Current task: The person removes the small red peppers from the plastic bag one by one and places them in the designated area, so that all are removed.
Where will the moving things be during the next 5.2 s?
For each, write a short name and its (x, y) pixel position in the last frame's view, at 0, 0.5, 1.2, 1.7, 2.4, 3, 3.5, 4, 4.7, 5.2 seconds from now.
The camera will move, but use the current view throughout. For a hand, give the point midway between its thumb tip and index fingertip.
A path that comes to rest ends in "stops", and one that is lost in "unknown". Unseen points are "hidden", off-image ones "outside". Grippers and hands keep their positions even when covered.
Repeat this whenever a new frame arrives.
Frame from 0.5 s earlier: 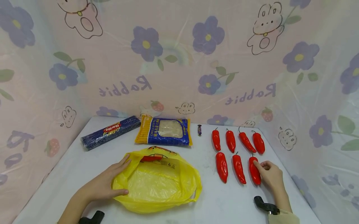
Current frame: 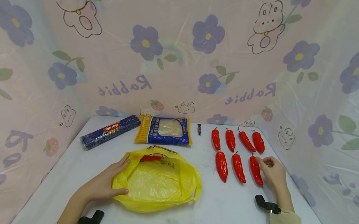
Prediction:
small red pepper: (150, 159) (150, 159) (150, 159) (150, 159) (150, 159) (151, 156) (149, 159) (149, 160) (152, 163) (165, 161)
right hand: (263, 161) (238, 149) (199, 151) (166, 165) (151, 164) (157, 160) (156, 160) (155, 161) (157, 160) (171, 156)

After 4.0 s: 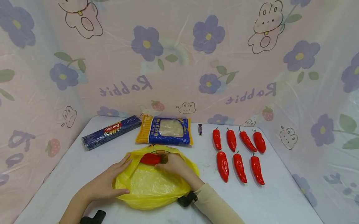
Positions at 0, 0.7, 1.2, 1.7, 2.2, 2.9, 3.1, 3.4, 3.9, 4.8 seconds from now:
small red pepper: (150, 160) (153, 163) (166, 161) (189, 152) (215, 148) (254, 150) (266, 155) (277, 163) (271, 170) (273, 172)
right hand: (156, 161) (159, 160) (172, 156) (196, 142) (226, 138) (268, 141) (279, 143) (284, 149) (275, 158) (276, 164)

